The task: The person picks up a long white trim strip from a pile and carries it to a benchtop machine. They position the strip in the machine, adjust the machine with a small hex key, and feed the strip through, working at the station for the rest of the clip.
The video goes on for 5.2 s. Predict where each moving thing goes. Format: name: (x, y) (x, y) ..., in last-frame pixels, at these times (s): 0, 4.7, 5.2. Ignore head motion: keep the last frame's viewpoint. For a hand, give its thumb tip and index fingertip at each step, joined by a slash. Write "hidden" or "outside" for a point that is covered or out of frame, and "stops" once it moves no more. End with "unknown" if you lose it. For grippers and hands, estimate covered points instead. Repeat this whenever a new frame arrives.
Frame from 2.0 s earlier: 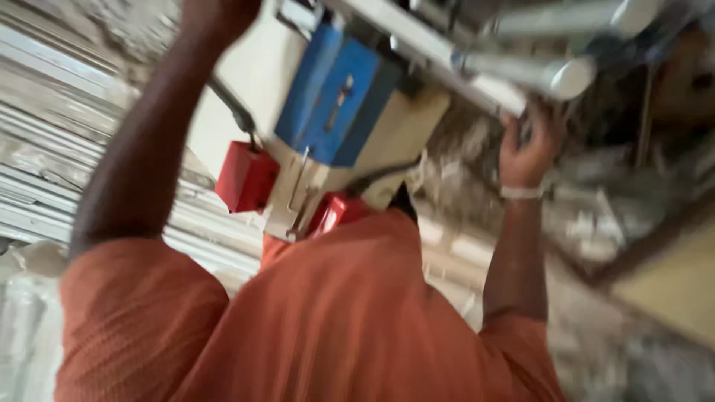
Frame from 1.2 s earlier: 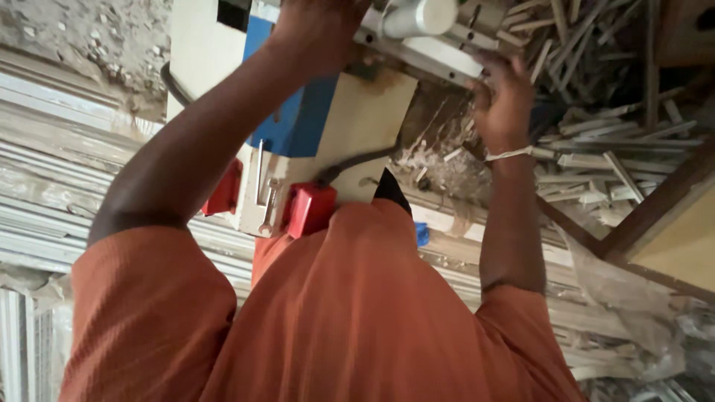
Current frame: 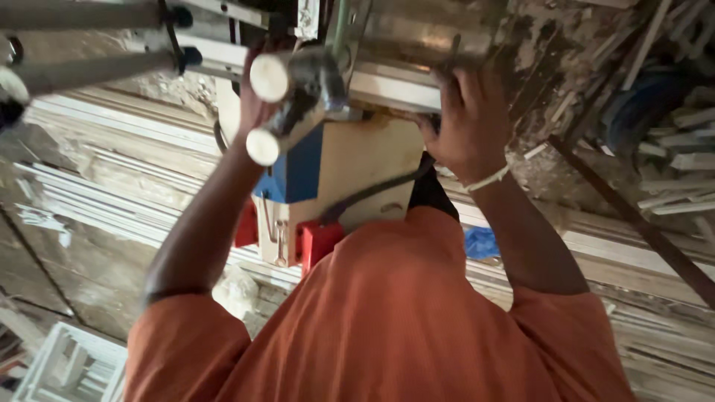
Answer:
right hand: (420, 117)/(438, 72) (451, 83)/(438, 73) (383, 111)/(396, 104)

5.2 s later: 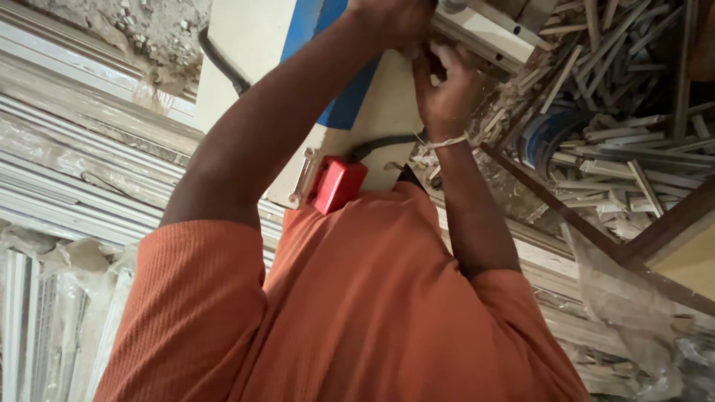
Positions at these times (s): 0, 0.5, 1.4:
right hand: (416, 54)/(429, 50) outside outside

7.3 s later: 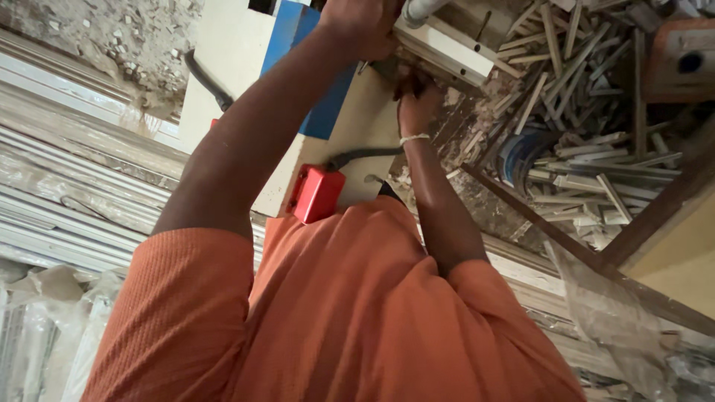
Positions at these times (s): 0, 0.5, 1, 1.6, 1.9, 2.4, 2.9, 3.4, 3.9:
small metal hex key: hidden (361, 67) (359, 68) (352, 68) (350, 69) (347, 76) (345, 81) hidden hidden
right hand: (404, 53)/(401, 43) (397, 46)/(390, 44) (419, 35)/(416, 28) (405, 39)/(404, 26) (439, 26)/outside (429, 26)/outside (412, 14)/outside (406, 1)/outside outside

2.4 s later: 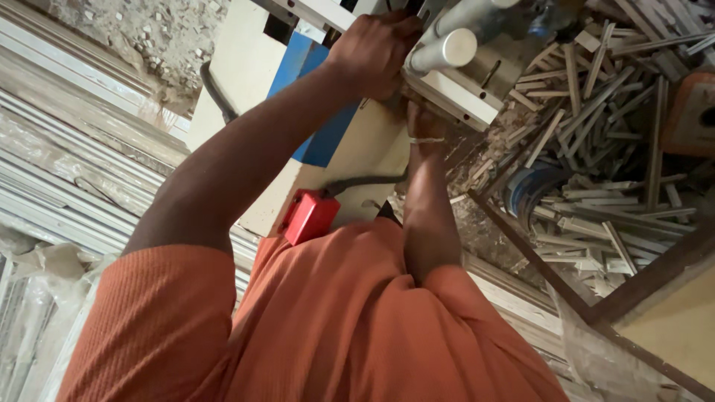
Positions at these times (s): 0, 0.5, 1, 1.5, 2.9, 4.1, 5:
small metal hex key: (363, 104) (361, 109) hidden hidden hidden (471, 87) hidden
left hand: (399, 70)/(412, 42) (404, 87)/(423, 33) (380, 70)/(403, 38) (365, 89)/(380, 60) (388, 66)/(393, 36) (464, 96)/(466, 91) (454, 110)/(476, 91)
right hand: (450, 65)/(437, 38) (434, 52)/(412, 26) (430, 40)/(402, 16) (432, 33)/(404, 14) (436, 52)/(420, 32) (462, 141)/(453, 146) (476, 88)/(468, 69)

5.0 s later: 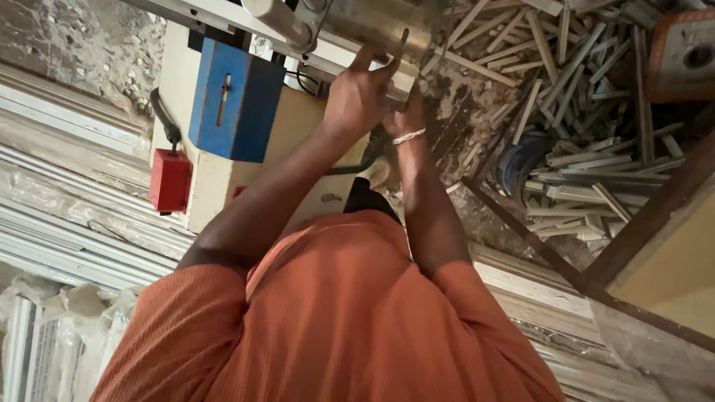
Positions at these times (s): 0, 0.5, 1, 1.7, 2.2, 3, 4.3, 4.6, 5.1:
small metal spanner: hidden hidden hidden hidden hidden hidden hidden (428, 101) (490, 118)
left hand: (383, 86)/(399, 63) (394, 92)/(397, 59) (404, 104)/(395, 61) (402, 96)/(398, 54) (389, 82)/(402, 48) (384, 78)/(396, 45) (378, 88)/(387, 52) (373, 83)/(389, 51) (371, 80)/(386, 48)
right hand: (403, 61)/(391, 44) (408, 58)/(394, 30) (419, 62)/(391, 38) (414, 59)/(385, 33) (403, 54)/(385, 25) (433, 43)/(396, 13) (403, 52)/(377, 40) (453, 68)/(438, 62) (500, 121)/(493, 114)

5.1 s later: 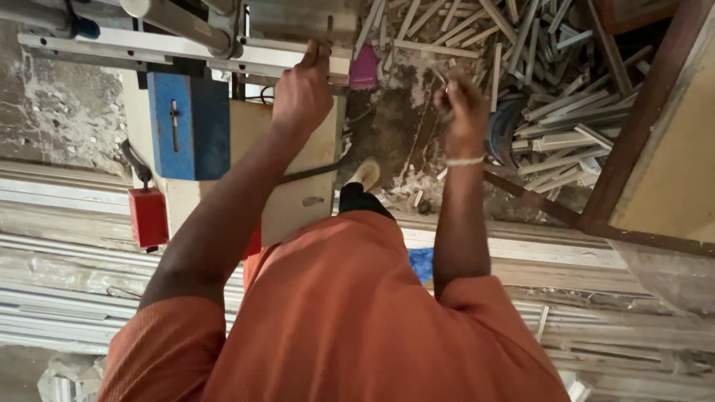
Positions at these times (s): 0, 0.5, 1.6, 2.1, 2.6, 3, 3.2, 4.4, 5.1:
small metal spanner: (441, 85) (425, 110) (365, 79) (365, 72) (355, 90) (348, 103) (344, 111) (357, 105) hidden
right hand: (451, 84)/(444, 81) (432, 103)/(427, 95) (371, 73)/(365, 77) (376, 52)/(363, 53) outside (372, 65)/(365, 73) (345, 100)/(338, 104) (362, 87)/(354, 88) (381, 32)/(373, 10)

